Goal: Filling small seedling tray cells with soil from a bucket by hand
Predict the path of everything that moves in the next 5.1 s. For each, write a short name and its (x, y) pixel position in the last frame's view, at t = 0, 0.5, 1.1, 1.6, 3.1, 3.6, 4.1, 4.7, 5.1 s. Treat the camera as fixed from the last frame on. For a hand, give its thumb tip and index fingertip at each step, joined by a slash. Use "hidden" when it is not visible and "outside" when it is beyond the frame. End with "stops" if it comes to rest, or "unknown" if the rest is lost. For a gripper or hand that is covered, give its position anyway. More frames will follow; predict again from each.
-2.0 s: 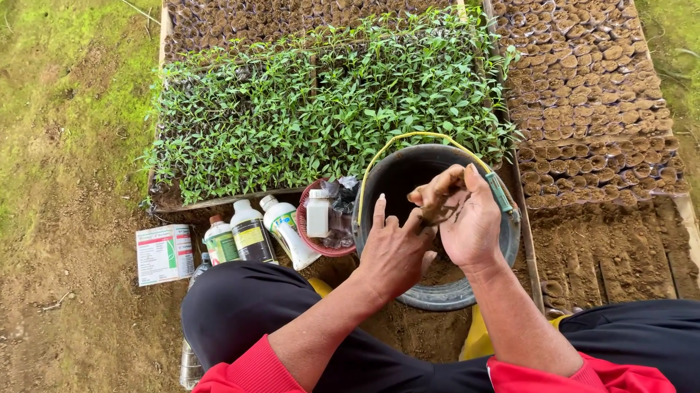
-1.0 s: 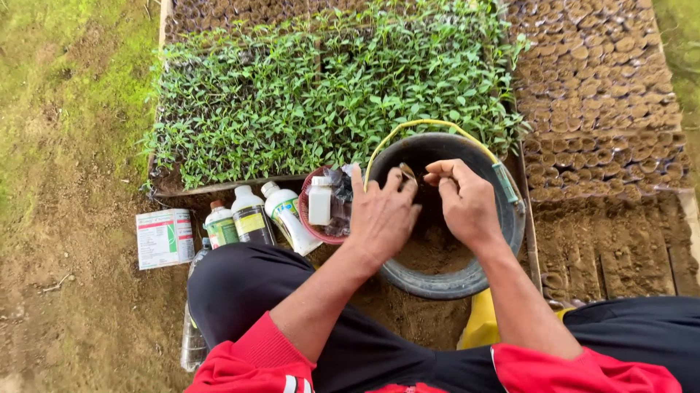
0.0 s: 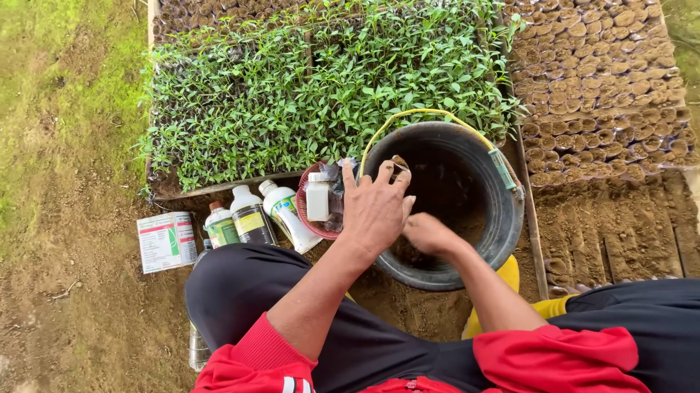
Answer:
small soil-filled plastic seedling bag: (399, 166) (422, 189) (430, 195) (419, 182) (418, 145) (402, 127) (415, 145) (417, 150) (411, 149)
left hand: (413, 198)/(405, 175) (429, 219)/(425, 199) (438, 223)/(433, 208) (424, 209)/(417, 190) (392, 118)/(443, 123) (372, 99)/(413, 128) (395, 114)/(436, 141) (401, 115)/(418, 156) (398, 113)/(410, 159)
right hand: (398, 226)/(403, 236) (485, 134)/(460, 159) (480, 140)/(431, 171) (442, 194)/(420, 186) (416, 156)/(400, 130) (415, 137)/(409, 111) (426, 133)/(426, 145) (444, 157)/(417, 108) (449, 168)/(410, 116)

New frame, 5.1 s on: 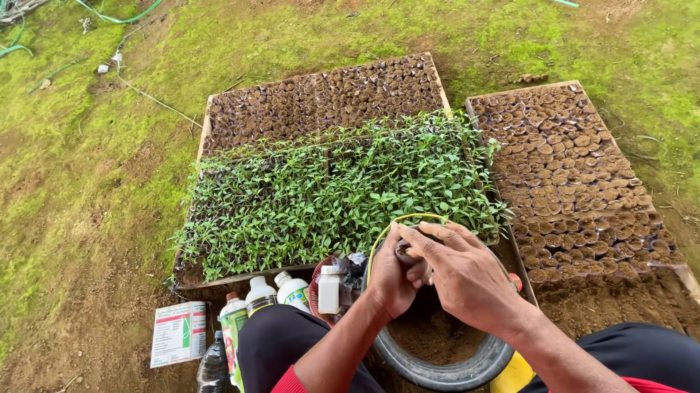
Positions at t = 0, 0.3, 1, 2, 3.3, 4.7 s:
small soil-filled plastic seedling bag: (407, 251) (408, 253) (390, 242) (388, 246) (423, 267) (432, 272)
left hand: (396, 220)/(408, 258) (399, 222)/(413, 252) (371, 220)/(409, 234) (370, 222)/(405, 242) (412, 242)/(429, 273) (422, 244)/(441, 273)
right hand: (438, 268)/(403, 227) (435, 265)/(400, 232) (455, 319)/(437, 303) (423, 341)/(433, 324) (461, 196)/(461, 220) (451, 208)/(450, 243)

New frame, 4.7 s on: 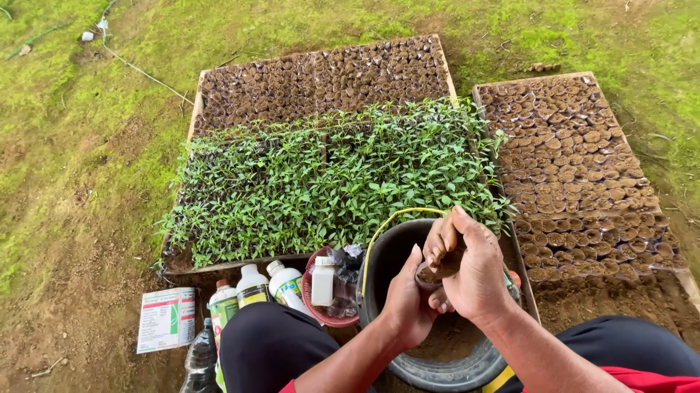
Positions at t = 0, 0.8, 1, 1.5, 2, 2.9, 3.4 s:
small soil-filled plastic seedling bag: (430, 274) (428, 273) (422, 267) (403, 250) (399, 250) stops
left hand: (420, 244)/(439, 276) (419, 242)/(440, 265) (412, 235)/(433, 251) (389, 227)/(413, 253) (387, 226)/(409, 244) (383, 224)/(397, 255) (378, 225)/(406, 249)
right hand: (455, 210)/(452, 248) (458, 217)/(451, 250) (448, 225)/(415, 230) (425, 262)/(403, 238) (422, 263)/(403, 236) (416, 268)/(397, 234) (413, 275)/(393, 242)

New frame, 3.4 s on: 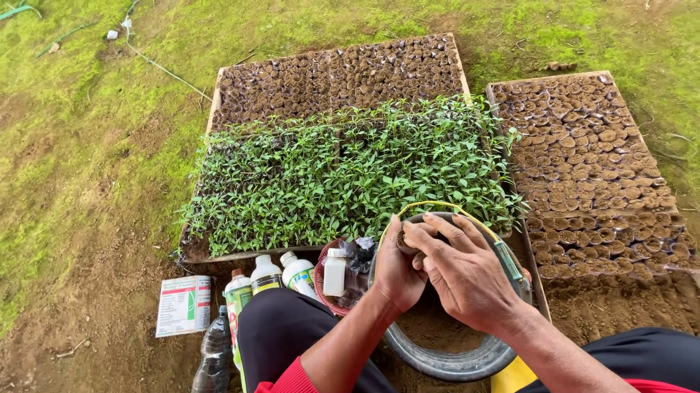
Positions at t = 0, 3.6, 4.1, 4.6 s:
small soil-filled plastic seedling bag: (409, 240) outside outside hidden
right hand: (428, 261)/(409, 229) outside outside outside

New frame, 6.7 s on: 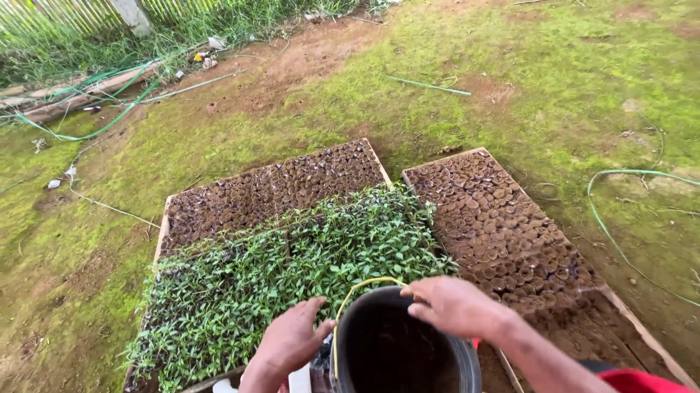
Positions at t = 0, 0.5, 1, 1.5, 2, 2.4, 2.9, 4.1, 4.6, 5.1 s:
small crumpled clear plastic seedling bag: hidden hidden hidden hidden hidden hidden hidden hidden (402, 329) (381, 329)
left hand: (335, 321)/(323, 298) (347, 311)/(336, 292) (341, 319)/(331, 301) (359, 322)/(350, 306) (364, 328)/(354, 307) (372, 349)/(362, 326) (374, 353)/(364, 329) (366, 342)/(355, 326) (365, 338)/(356, 323) (376, 329)/(379, 326)
right hand: (408, 310)/(402, 294) (402, 334)/(394, 318) (387, 326)/(381, 311) (394, 328)/(387, 312) (401, 344)/(395, 327) (405, 351)/(400, 334) (413, 353)/(407, 340) (410, 319)/(408, 318) (409, 324)/(410, 324) (391, 326)/(388, 333)

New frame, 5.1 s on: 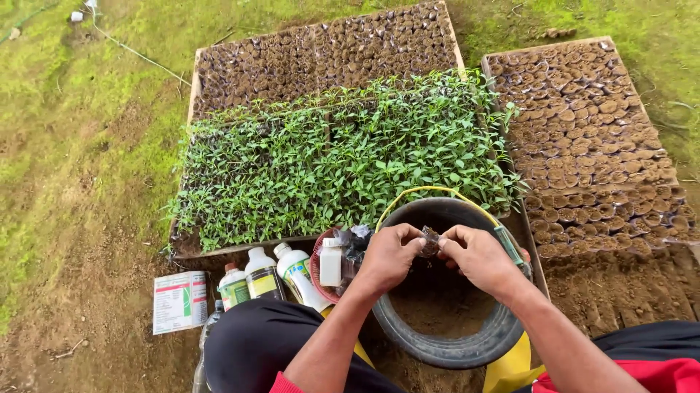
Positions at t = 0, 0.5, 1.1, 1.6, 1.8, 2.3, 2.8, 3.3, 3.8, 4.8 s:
small crumpled clear plastic seedling bag: (429, 242) (435, 229) (428, 229) (428, 228) (429, 227) (430, 231) (435, 230) (435, 220) (434, 222) (408, 216)
left hand: (424, 242)/(427, 238) (413, 224)/(418, 230) (422, 222)/(424, 225) (415, 218)/(411, 217) (419, 222)/(421, 225) (430, 225)/(433, 221) (435, 224)/(441, 218) (429, 227)/(438, 218) (429, 229)/(435, 219) (412, 234)/(406, 216)
right hand: (442, 242)/(436, 248) (451, 223)/(445, 230) (440, 225)/(438, 231) (441, 226)/(438, 232) (442, 226)/(439, 231) (442, 225)/(439, 232) (447, 221)/(441, 227) (408, 301)/(408, 270) (404, 315)/(414, 305) (423, 253)/(426, 278)

